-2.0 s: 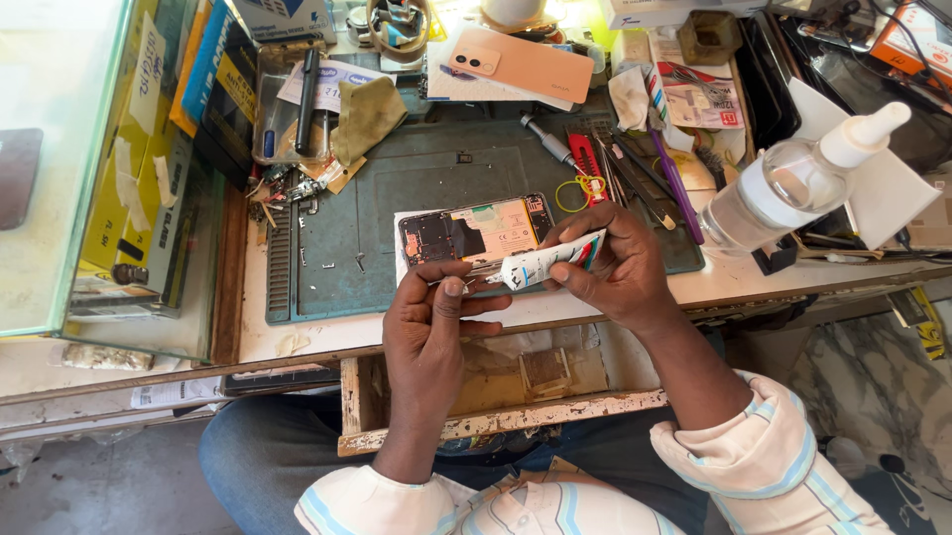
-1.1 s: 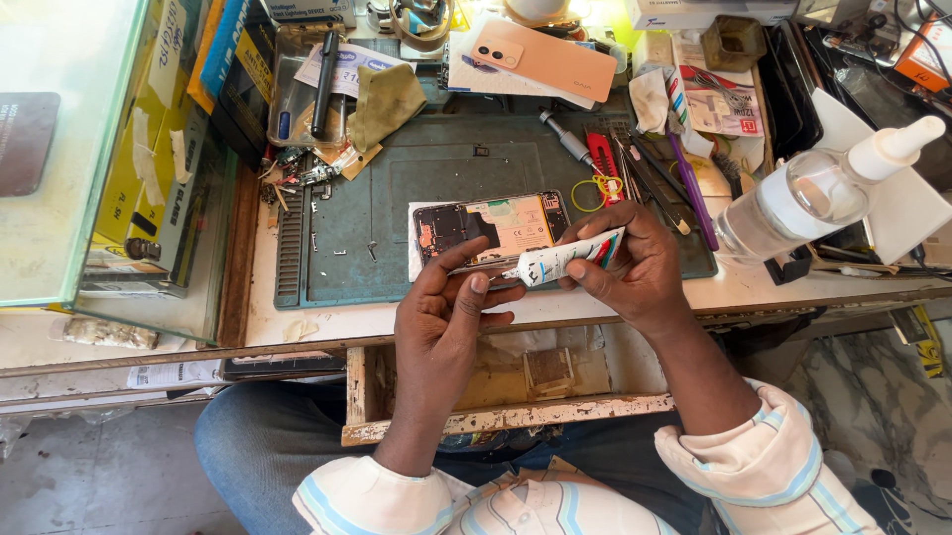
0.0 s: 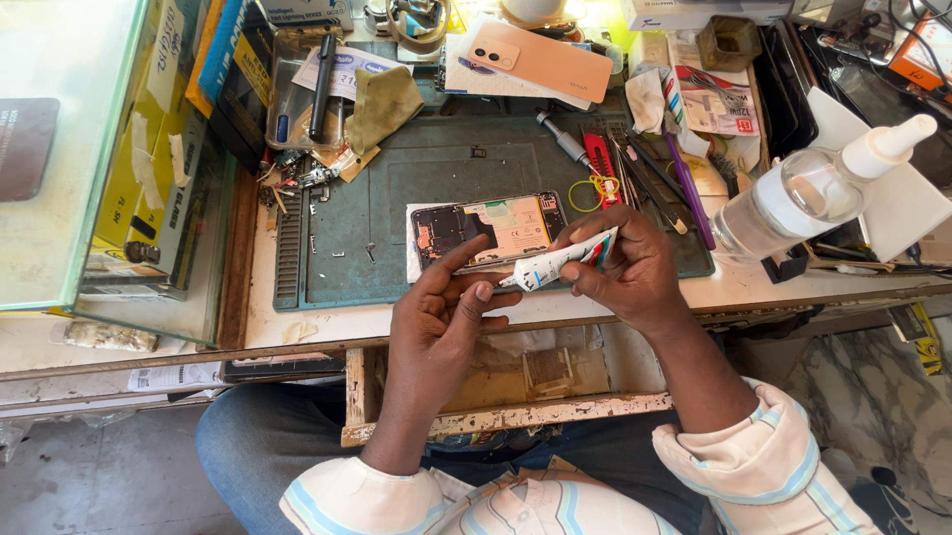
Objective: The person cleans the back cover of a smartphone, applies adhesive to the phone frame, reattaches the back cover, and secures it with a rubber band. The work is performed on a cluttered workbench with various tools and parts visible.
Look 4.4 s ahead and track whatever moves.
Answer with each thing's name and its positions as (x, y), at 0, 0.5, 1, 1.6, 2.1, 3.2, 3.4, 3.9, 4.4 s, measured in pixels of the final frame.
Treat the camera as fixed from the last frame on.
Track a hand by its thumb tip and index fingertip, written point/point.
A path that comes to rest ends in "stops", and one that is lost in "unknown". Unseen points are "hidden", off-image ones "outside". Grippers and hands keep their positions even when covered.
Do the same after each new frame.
white adhesive tube with red and green stripes: (564, 260) (559, 274) (612, 171) (604, 174) stops
left hand: (485, 284)/(481, 241) (510, 290)/(490, 220) (489, 289)/(469, 232) (504, 253)/(465, 178) (501, 262)/(468, 187) (491, 252)/(479, 175) (492, 250)/(466, 168) stops
right hand: (572, 271)/(584, 240) (564, 288)/(576, 259) (607, 170)/(644, 150) (551, 274)/(541, 254) (548, 277)/(538, 255) (560, 264)/(547, 247) (566, 259)/(549, 240) stops

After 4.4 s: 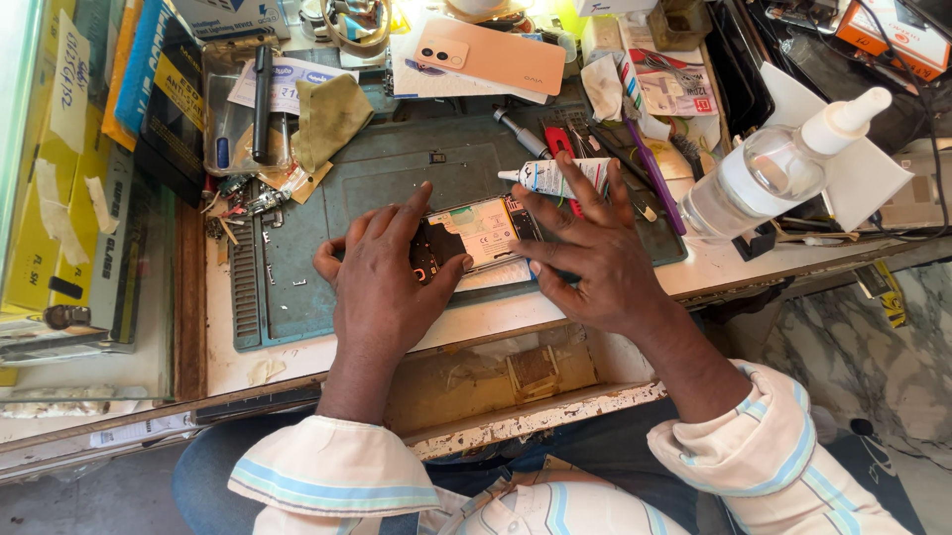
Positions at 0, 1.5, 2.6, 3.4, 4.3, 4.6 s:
white adhesive tube with red and green stripes: (562, 177) (562, 177) (599, 183) (596, 186) (605, 182) (606, 181)
left hand: (464, 267)/(422, 186) (461, 267)/(423, 190) (501, 303)/(449, 203) (518, 301)/(477, 202) (509, 280)/(479, 187) (512, 278)/(482, 202)
right hand: (538, 264)/(518, 253) (518, 285)/(497, 260) (605, 184)/(621, 158) (603, 187)/(617, 161) (608, 184)/(626, 157) (608, 184)/(627, 156)

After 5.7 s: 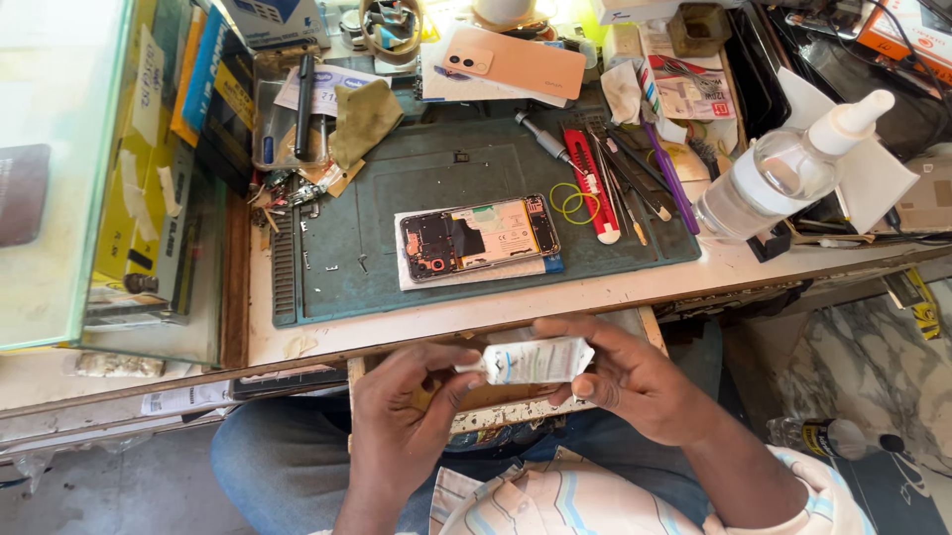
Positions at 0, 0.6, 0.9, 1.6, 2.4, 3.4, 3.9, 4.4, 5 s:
white adhesive tube with red and green stripes: (535, 361) (525, 367) (530, 328) (486, 170) (459, 193) (460, 196) (467, 193) (485, 186) (500, 176)
left hand: (473, 377)/(470, 360) (470, 375)/(448, 390) (408, 337)/(400, 366) (386, 257)/(374, 271) (437, 284)/(379, 235) (436, 290)/(385, 238) (431, 281)/(405, 258) stops
right hand: (580, 382)/(543, 330) (537, 382)/(539, 356) (540, 341)/(541, 312) (492, 187)/(490, 167) (456, 200)/(458, 195) (457, 202)/(460, 198) (463, 198)/(467, 194) (479, 185)/(487, 188) (493, 176)/(504, 182)

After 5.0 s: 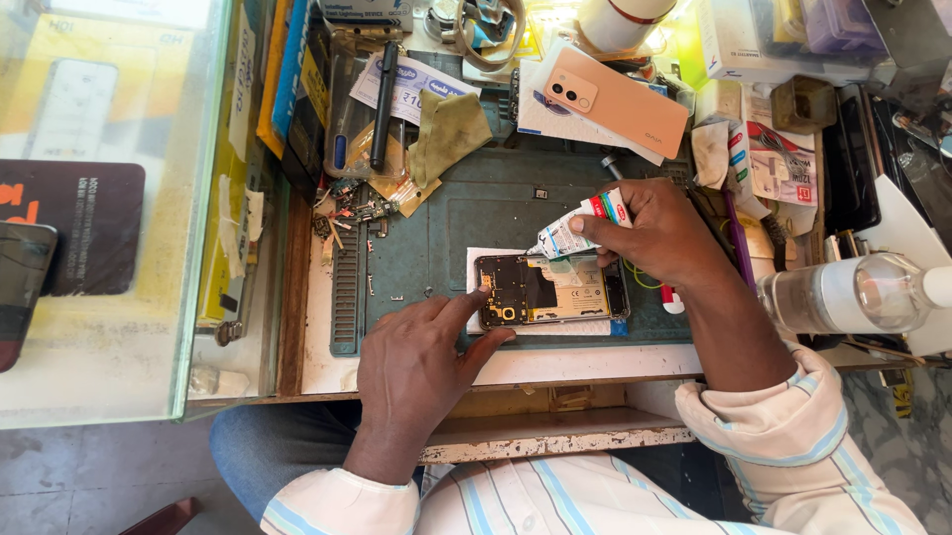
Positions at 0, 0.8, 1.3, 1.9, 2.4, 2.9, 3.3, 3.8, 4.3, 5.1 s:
white adhesive tube with red and green stripes: (582, 226) (622, 222) (642, 221) (667, 219) (677, 229) (685, 252) (688, 270) (690, 288) (690, 299) (690, 306)
right hand: (576, 226)/(583, 231) (616, 220)/(632, 230) (635, 218)/(646, 228) (660, 212)/(665, 223) (674, 222)/(678, 230) (681, 243)/(678, 245) (683, 261)/(679, 258) (684, 280)/(684, 281) (686, 290)/(685, 290) (688, 296)/(692, 312)

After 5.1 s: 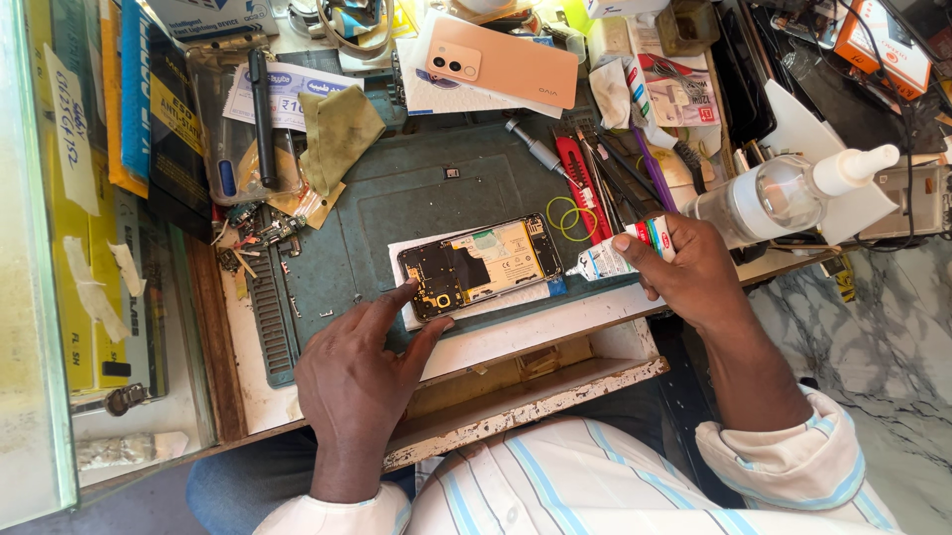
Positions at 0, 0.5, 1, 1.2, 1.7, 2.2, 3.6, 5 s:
white adhesive tube with red and green stripes: (623, 251) (616, 255) (595, 257) (549, 276) (466, 254) (461, 250) (464, 273) (471, 297)
left hand: (445, 325)/(408, 289) (444, 326)/(409, 288) (447, 332)/(404, 290) (444, 332)/(395, 318) (432, 330)/(389, 319) (428, 330)/(391, 315) stops
right hand: (619, 242)/(628, 257) (611, 247)/(623, 262) (596, 252)/(599, 258) (550, 279)/(553, 270) (458, 254)/(468, 242) (452, 249)/(461, 245) (455, 271)/(464, 265) (465, 297)/(471, 290)

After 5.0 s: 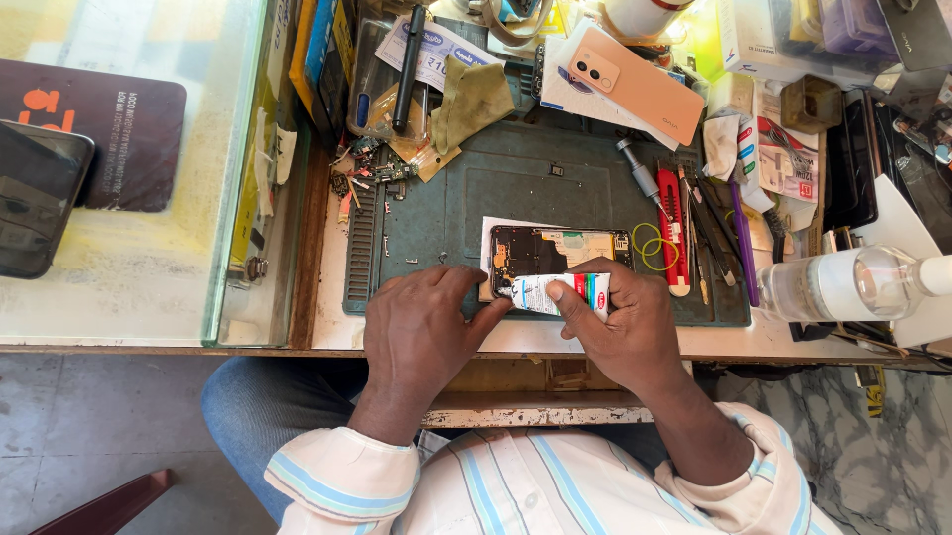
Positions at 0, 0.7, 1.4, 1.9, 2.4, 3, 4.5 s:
white adhesive tube with red and green stripes: (559, 293) (566, 296) (588, 300) (603, 311) (619, 316) (633, 318) (676, 323)
left hand: (505, 307)/(475, 283) (509, 308)/(478, 280) (510, 305)/(480, 273) (512, 304)/(493, 249) (511, 306)/(493, 261) stops
right hand: (556, 291)/(558, 286) (562, 293)/(564, 291) (584, 297)/(587, 293) (600, 309)/(600, 304) (615, 315)/(614, 308) (631, 318)/(631, 309) (675, 321)/(677, 315)

